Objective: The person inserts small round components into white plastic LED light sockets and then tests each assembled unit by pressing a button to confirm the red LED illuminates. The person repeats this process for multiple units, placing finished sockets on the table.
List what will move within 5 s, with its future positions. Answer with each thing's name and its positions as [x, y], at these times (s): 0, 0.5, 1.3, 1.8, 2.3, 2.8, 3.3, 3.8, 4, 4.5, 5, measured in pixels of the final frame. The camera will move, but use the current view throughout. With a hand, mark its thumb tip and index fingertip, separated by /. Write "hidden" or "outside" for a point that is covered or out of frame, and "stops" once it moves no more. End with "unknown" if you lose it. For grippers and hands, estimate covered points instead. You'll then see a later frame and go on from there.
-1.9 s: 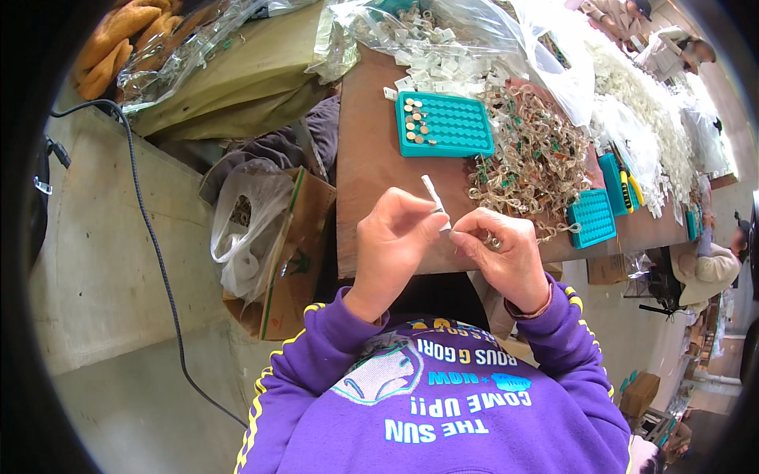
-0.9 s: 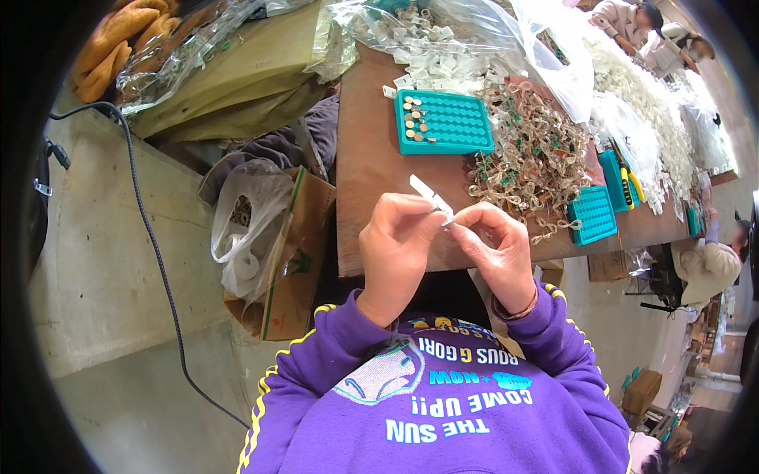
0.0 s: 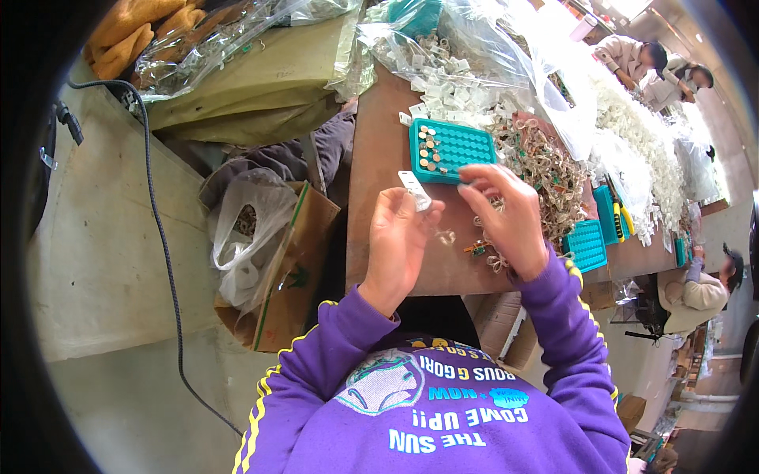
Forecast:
white plastic LED battery case with wire: [419, 197] [418, 202] [426, 202] [430, 203] [433, 205] [435, 209] [424, 201] [428, 203] stops
small silver button battery: [444, 169] hidden hidden [427, 203] [431, 206] [428, 204] [426, 203] [429, 205] [428, 204] [429, 205] hidden
left hand: [403, 194]/[409, 191] [405, 204]/[409, 198] [412, 203]/[417, 197] [420, 207]/[423, 202] [422, 209]/[426, 203] [421, 208]/[428, 204] [410, 203]/[417, 198] [413, 204]/[419, 200] stops
right hand: [466, 192]/[465, 178] [446, 168]/[448, 161] [442, 142]/[441, 136] [441, 206]/[442, 201] [446, 215]/[442, 207] [441, 216]/[439, 204] [440, 159]/[432, 145] [444, 160]/[434, 152] [447, 157]/[438, 148] [456, 163]/[449, 154] [446, 206]/[440, 197]

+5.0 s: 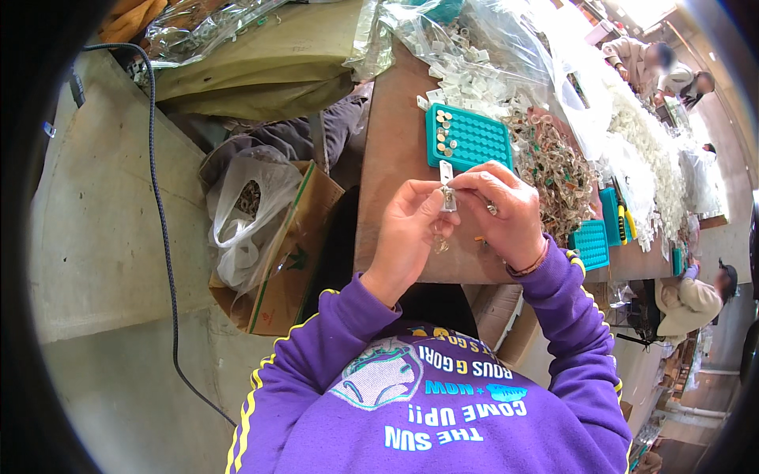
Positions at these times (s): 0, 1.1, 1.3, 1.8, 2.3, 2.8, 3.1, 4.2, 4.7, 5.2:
white plastic LED battery case with wire: [448, 191] [453, 196] [452, 195] [444, 182] [440, 189] [460, 204] [464, 212] [472, 235] stops
left hand: [435, 190]/[439, 187] [443, 196]/[447, 194] [439, 193]/[445, 191] [429, 190]/[436, 189] [428, 187]/[433, 185] [444, 204]/[453, 199] [448, 204]/[459, 197] [457, 220]/[472, 218] [453, 218]/[465, 217] [457, 222]/[472, 224]
right hand: [462, 192]/[458, 183] [463, 203]/[464, 196] [464, 205]/[460, 196] [450, 223]/[445, 194] [455, 217]/[448, 187] [469, 192]/[460, 179] [470, 202]/[472, 193] [474, 245]/[478, 223] [470, 241]/[472, 218] [483, 233]/[481, 219]

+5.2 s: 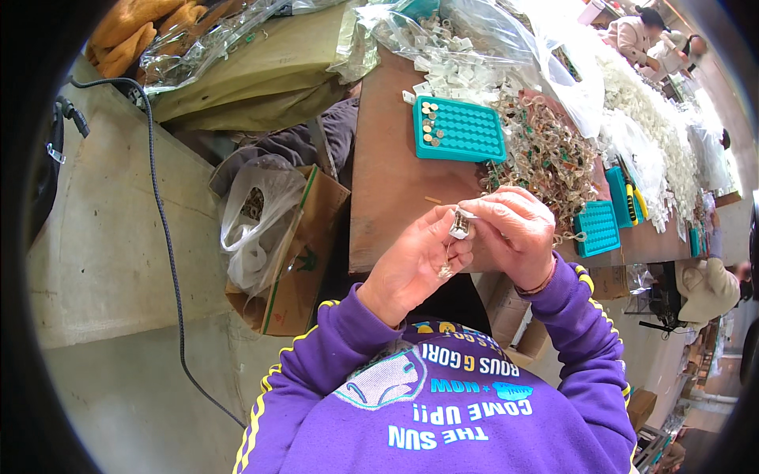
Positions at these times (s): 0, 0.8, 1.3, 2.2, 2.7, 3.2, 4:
white plastic LED battery case with wire: [460, 223] [460, 221] [467, 216] [470, 221] [464, 218] [468, 200] [456, 208]
left hand: [444, 210]/[461, 211] [444, 207]/[459, 206] [450, 208]/[463, 206] [461, 221]/[464, 210] [452, 218]/[460, 207] [446, 194]/[455, 187] [440, 204]/[445, 195]
right hand: [473, 219]/[468, 205] [462, 227]/[459, 202] [467, 223]/[464, 201] [470, 232]/[454, 204] [465, 227]/[454, 201] [482, 220]/[480, 184] [600, 177]/[600, 174]

